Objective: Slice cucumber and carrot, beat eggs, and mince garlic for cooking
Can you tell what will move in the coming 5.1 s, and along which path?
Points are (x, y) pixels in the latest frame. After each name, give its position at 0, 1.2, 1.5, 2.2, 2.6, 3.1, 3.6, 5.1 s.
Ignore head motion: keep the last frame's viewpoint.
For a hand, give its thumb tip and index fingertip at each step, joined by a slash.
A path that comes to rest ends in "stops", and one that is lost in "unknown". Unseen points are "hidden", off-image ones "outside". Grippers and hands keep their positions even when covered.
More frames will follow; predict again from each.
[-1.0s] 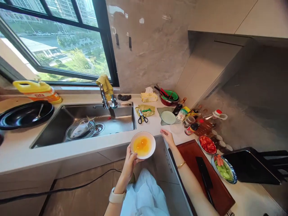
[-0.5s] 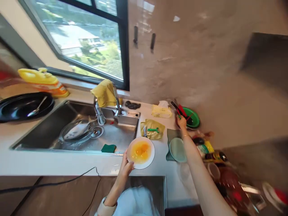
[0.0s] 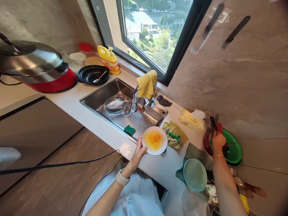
white bowl of raw eggs: (155, 140) (93, 122) (92, 122) (94, 124) (92, 126) (109, 125) (113, 127) (67, 129)
pair of red chopsticks: hidden hidden hidden (141, 111) (146, 123) (159, 138) (170, 124) (129, 122)
left hand: (147, 147)/(145, 133) (81, 129)/(85, 121) (80, 129)/(83, 121) (83, 132)/(84, 125) (82, 134)/(83, 126) (100, 133)/(102, 124) (103, 134)/(106, 124) (54, 142)/(55, 132)

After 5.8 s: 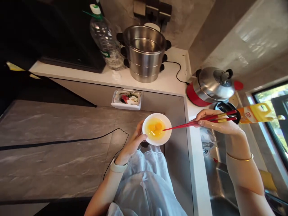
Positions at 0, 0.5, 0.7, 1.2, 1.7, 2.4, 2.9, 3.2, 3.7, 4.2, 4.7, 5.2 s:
white bowl of raw eggs: (157, 129) (131, 102) (125, 94) (107, 83) (105, 84) (99, 85) stops
pair of red chopsticks: (199, 122) (148, 80) (138, 74) (123, 78) (124, 84) (132, 84) (130, 85) (119, 78) (106, 80) (107, 82) stops
left hand: (147, 135)/(146, 120) (120, 107)/(121, 96) (114, 100)/(115, 90) (95, 86)/(99, 79) (94, 86)/(99, 81) (92, 88)/(93, 84) (91, 89)/(93, 84) (89, 87)/(93, 83) stops
right hand: (199, 120)/(200, 115) (146, 76)/(145, 83) (136, 69)/(137, 76) (126, 70)/(127, 76) (130, 77)/(130, 82) (135, 80)/(136, 83) (128, 82)/(131, 85) (122, 73)/(123, 78) (105, 76)/(107, 81) (108, 77)/(110, 82) (109, 77)/(111, 82) (111, 78)/(112, 83)

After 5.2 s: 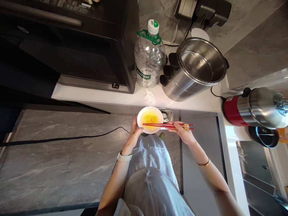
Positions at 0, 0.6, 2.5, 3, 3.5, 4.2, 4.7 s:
white bowl of raw eggs: (150, 120) hidden (151, 120) (151, 120) (152, 120) (152, 121) (143, 118)
pair of red chopsticks: (168, 125) (168, 124) (168, 124) (168, 123) (167, 124) (170, 123) (188, 120)
right hand: (175, 122)/(170, 123) (175, 121)/(170, 122) (175, 121)/(170, 122) (176, 121)/(171, 121) (176, 121)/(171, 121) (181, 120)/(177, 121) (198, 120)/(194, 120)

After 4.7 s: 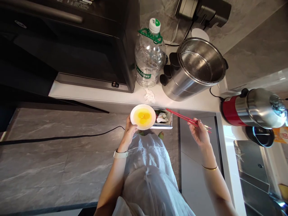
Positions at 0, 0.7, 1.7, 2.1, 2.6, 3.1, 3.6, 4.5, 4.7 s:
white bowl of raw eggs: (143, 117) (146, 119) (148, 120) (150, 121) (151, 123) (153, 126) (154, 125) stops
pair of red chopsticks: (188, 119) (179, 122) (175, 123) (187, 122) (188, 141) (184, 138) (178, 131) (183, 133) (181, 131)
left hand: (137, 125)/(134, 114) (140, 126)/(136, 115) (141, 128)/(138, 116) (143, 129)/(140, 116) (143, 133)/(140, 118) (145, 134)/(142, 119) (146, 133)/(144, 119) stops
right hand: (198, 120)/(194, 120) (180, 120)/(178, 120) (179, 121)/(177, 121) (196, 125)/(193, 124) (190, 140)/(185, 138) (184, 135)/(179, 134) (187, 126)/(183, 128) (185, 131)/(181, 129) (185, 129)/(180, 128)

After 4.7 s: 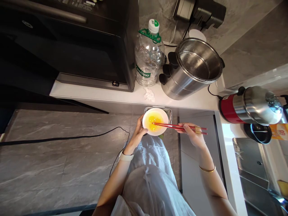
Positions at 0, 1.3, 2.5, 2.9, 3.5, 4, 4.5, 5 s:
pair of red chopsticks: (180, 127) (176, 125) (181, 127) (179, 125) (174, 123) (177, 123) (174, 127) (171, 125)
right hand: (184, 125)/(179, 125) (181, 121)/(176, 122) (185, 125)/(180, 126) (184, 124)/(180, 124) (182, 121)/(178, 122) (188, 122)/(183, 123) (177, 127)/(174, 125) (178, 123)/(174, 123)

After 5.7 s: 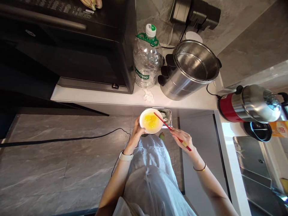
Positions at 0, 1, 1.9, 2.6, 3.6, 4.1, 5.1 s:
pair of red chopsticks: (172, 131) (174, 133) (174, 123) (183, 120) (171, 124) (169, 123) (174, 124)
right hand: (174, 135)/(169, 132) (174, 139)/(170, 136) (174, 122)/(171, 121) (185, 118)/(182, 119) (175, 122)/(171, 123) (176, 122)/(173, 122) (179, 123)/(175, 123)

